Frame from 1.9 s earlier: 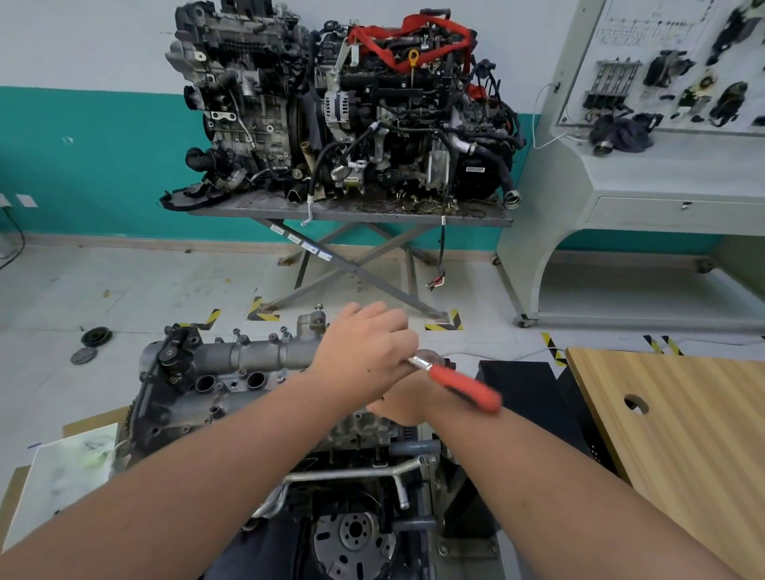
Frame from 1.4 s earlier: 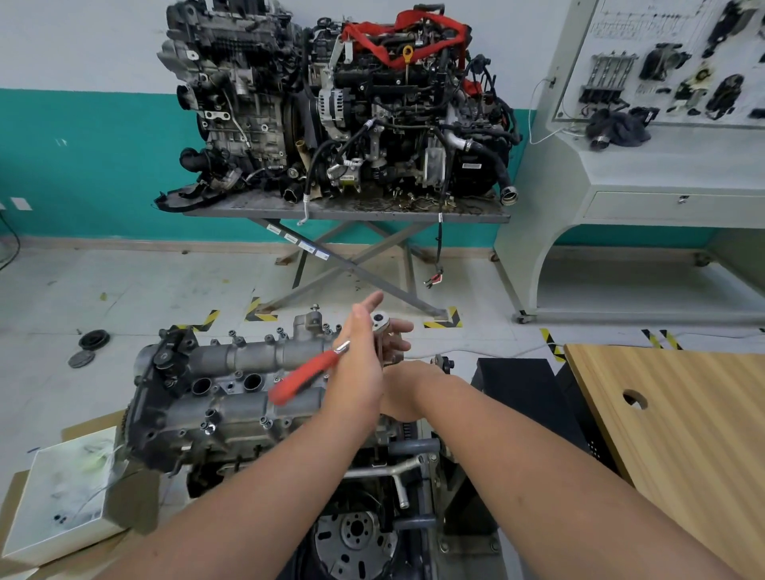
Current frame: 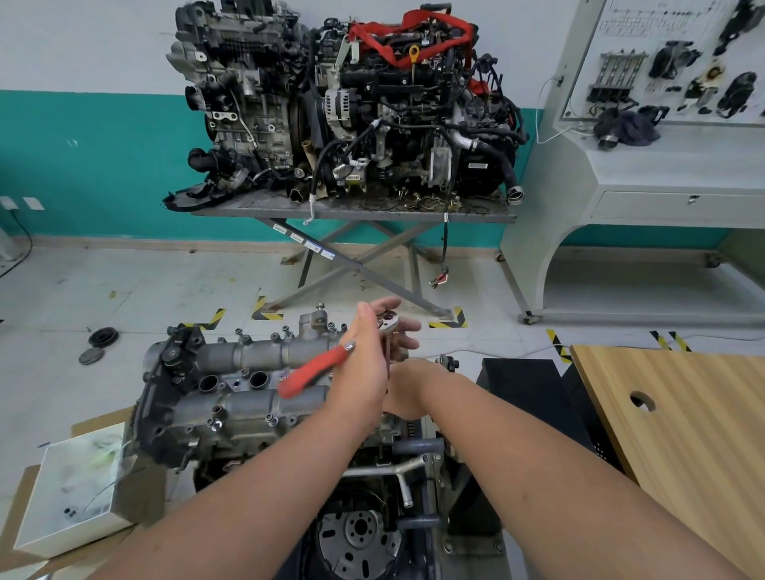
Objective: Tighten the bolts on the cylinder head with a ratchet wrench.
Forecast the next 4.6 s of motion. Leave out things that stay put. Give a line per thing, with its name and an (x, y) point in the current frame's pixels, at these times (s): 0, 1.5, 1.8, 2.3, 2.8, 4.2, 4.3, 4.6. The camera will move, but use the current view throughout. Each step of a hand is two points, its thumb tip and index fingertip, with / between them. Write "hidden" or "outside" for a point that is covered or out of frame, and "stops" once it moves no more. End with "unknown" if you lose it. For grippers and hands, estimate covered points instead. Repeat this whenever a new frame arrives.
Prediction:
ratchet wrench with red handle and extension bar: (342, 353) (333, 346) (358, 296) (444, 335) (355, 366) (349, 359) (326, 329) (369, 297)
left hand: (363, 302)/(402, 305) (362, 299)/(410, 319) (386, 294)/(405, 326) (427, 336)/(394, 340) (381, 304)/(403, 301) (376, 300)/(407, 305) (358, 298)/(397, 304) (399, 302)/(406, 321)

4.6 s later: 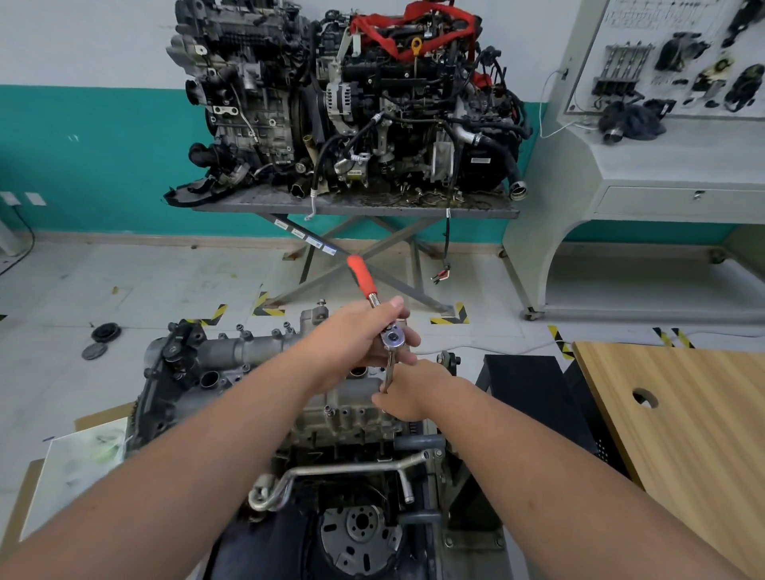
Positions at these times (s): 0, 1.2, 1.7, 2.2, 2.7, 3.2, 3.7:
ratchet wrench with red handle and extension bar: (371, 293) (334, 343) (417, 298) (379, 367) (377, 288) (437, 352) (326, 328)
left hand: (400, 298)/(408, 318) (361, 293)/(400, 299) (418, 314)/(404, 335) (409, 322)/(415, 315) (397, 291)/(410, 319) (429, 336)/(396, 343) (361, 291)/(401, 298)
right hand: (378, 392)/(389, 394) (378, 385)/(384, 374) (379, 394)/(393, 392) (389, 380)/(384, 391) (375, 392)/(391, 395) (377, 386)/(388, 395) (382, 395)/(386, 384)

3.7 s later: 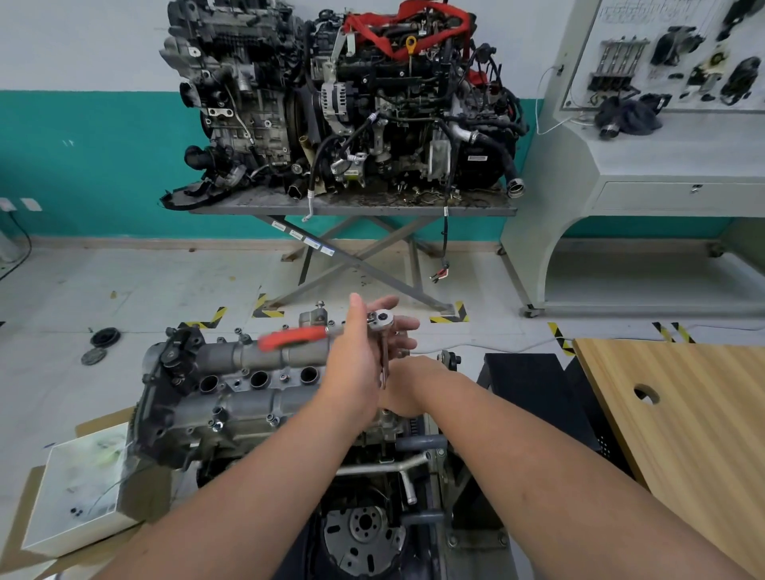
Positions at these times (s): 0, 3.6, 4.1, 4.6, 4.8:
ratchet wrench with red handle and extension bar: (325, 331) (373, 284) (389, 376) (345, 297) (361, 291)
left hand: (359, 293)/(400, 300) (391, 288)/(395, 305) (419, 343)/(390, 346) (373, 287)/(392, 309) (390, 295)/(399, 323)
right hand: (382, 397)/(387, 386) (377, 394)/(389, 387) (386, 380)/(386, 366) (378, 390)/(393, 393) (376, 394)/(389, 394)

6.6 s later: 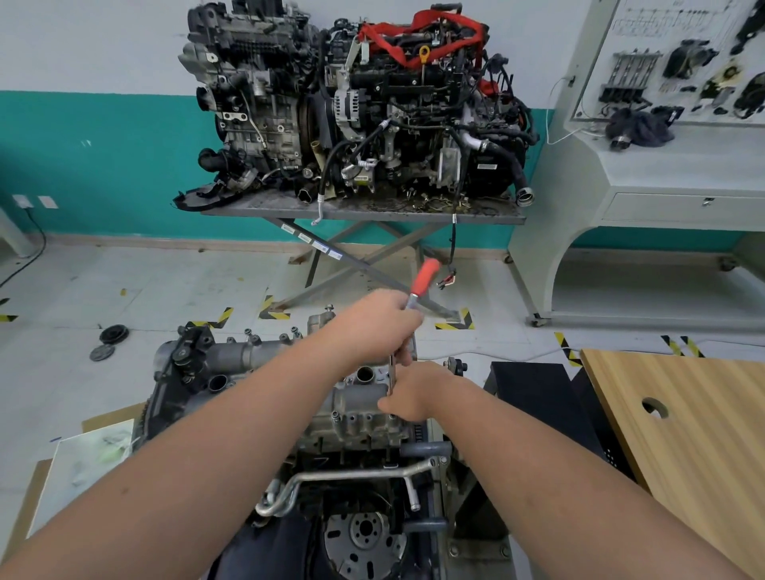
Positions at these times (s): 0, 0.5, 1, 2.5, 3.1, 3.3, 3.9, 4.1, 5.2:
ratchet wrench with red handle and extension bar: (415, 295) (433, 362) (340, 343) (385, 291) (418, 298) (417, 300) (367, 263) (341, 273) (317, 291)
left hand: (416, 311)/(415, 326) (456, 347)/(405, 341) (378, 297)/(415, 308) (400, 294)/(408, 317) (427, 304)/(415, 330) (426, 305)/(419, 331) (378, 263)/(378, 286) (351, 290)/(355, 297) (315, 321)/(330, 311)
right hand: (385, 398)/(399, 397) (382, 390)/(383, 379) (385, 403)/(391, 391) (383, 396)/(400, 397) (382, 402)/(403, 416) (384, 399)/(393, 409) (359, 377)/(373, 390) (339, 390)/(357, 403) (321, 404)/(338, 419)

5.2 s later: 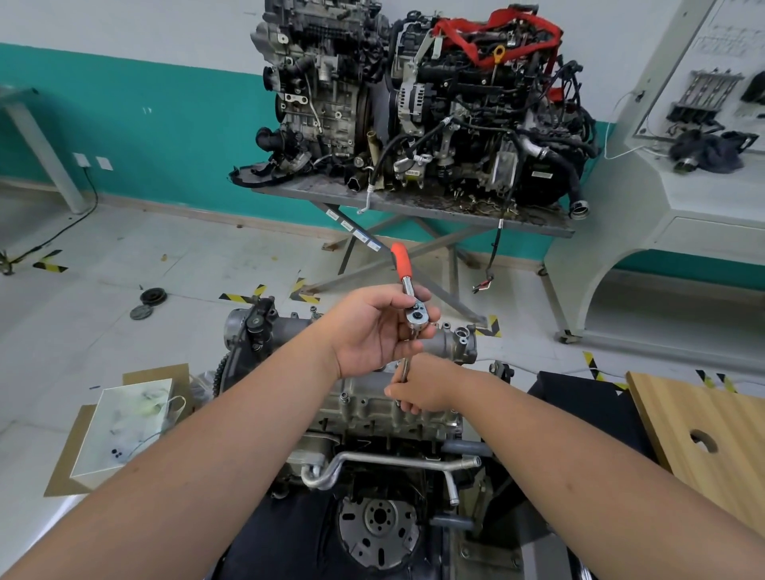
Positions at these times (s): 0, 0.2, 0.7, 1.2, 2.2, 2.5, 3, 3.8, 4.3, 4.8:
ratchet wrench with red handle and extension bar: (406, 277) (419, 280) (439, 279) (460, 357) (466, 317) (425, 332) (402, 274) (434, 336) (371, 279) (479, 321)
left hand: (417, 305)/(430, 297) (426, 309)/(437, 301) (442, 306)/(444, 307) (462, 346)/(431, 330) (471, 316)/(433, 319) (455, 315)/(420, 313) (426, 276)/(429, 295) (467, 318)/(424, 319) (415, 275)/(426, 289) (472, 322)/(448, 326)
right hand: (389, 387)/(404, 404) (390, 387)/(404, 405) (391, 387)/(405, 408) (392, 381)/(399, 403) (389, 380)/(408, 387) (384, 376)/(390, 372) (383, 382)/(408, 397) (388, 364)/(390, 350) (377, 381)/(411, 392) (387, 399)/(393, 407)

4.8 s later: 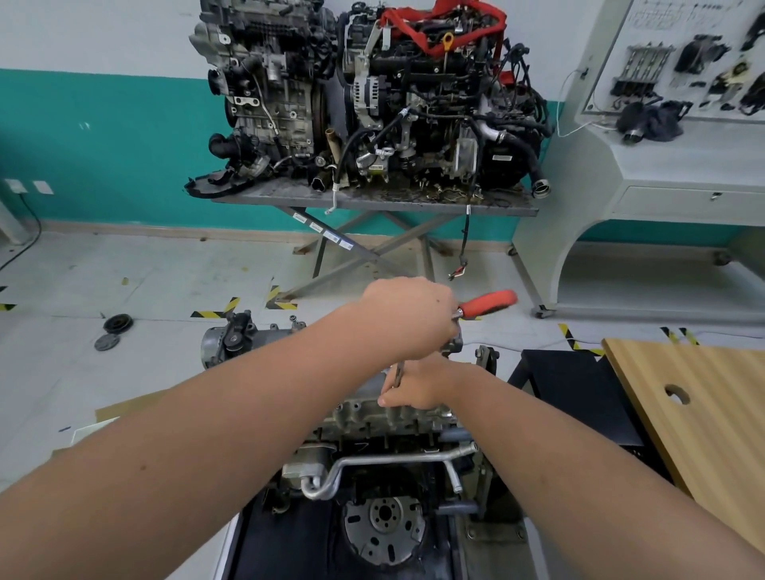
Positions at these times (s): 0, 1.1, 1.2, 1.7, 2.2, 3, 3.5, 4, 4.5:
ratchet wrench with red handle and extension bar: (463, 311) (420, 278) (438, 291) (364, 315) (438, 290) (371, 289) (431, 282) (411, 333) (375, 274)
left hand: (457, 313)/(433, 320) (424, 301)/(417, 315) (434, 299)/(414, 312) (380, 265)/(414, 277) (431, 317)/(423, 339) (415, 284)/(428, 289) (435, 296)/(416, 314) (444, 300)/(418, 316) (409, 284)/(414, 296)
right hand: (380, 400)/(387, 407) (369, 392)/(398, 400) (367, 392)/(395, 400) (369, 389)/(387, 409) (373, 400)/(395, 416) (381, 399)/(398, 417) (376, 398)/(393, 408) (373, 391)/(394, 412) (370, 398)/(392, 407)

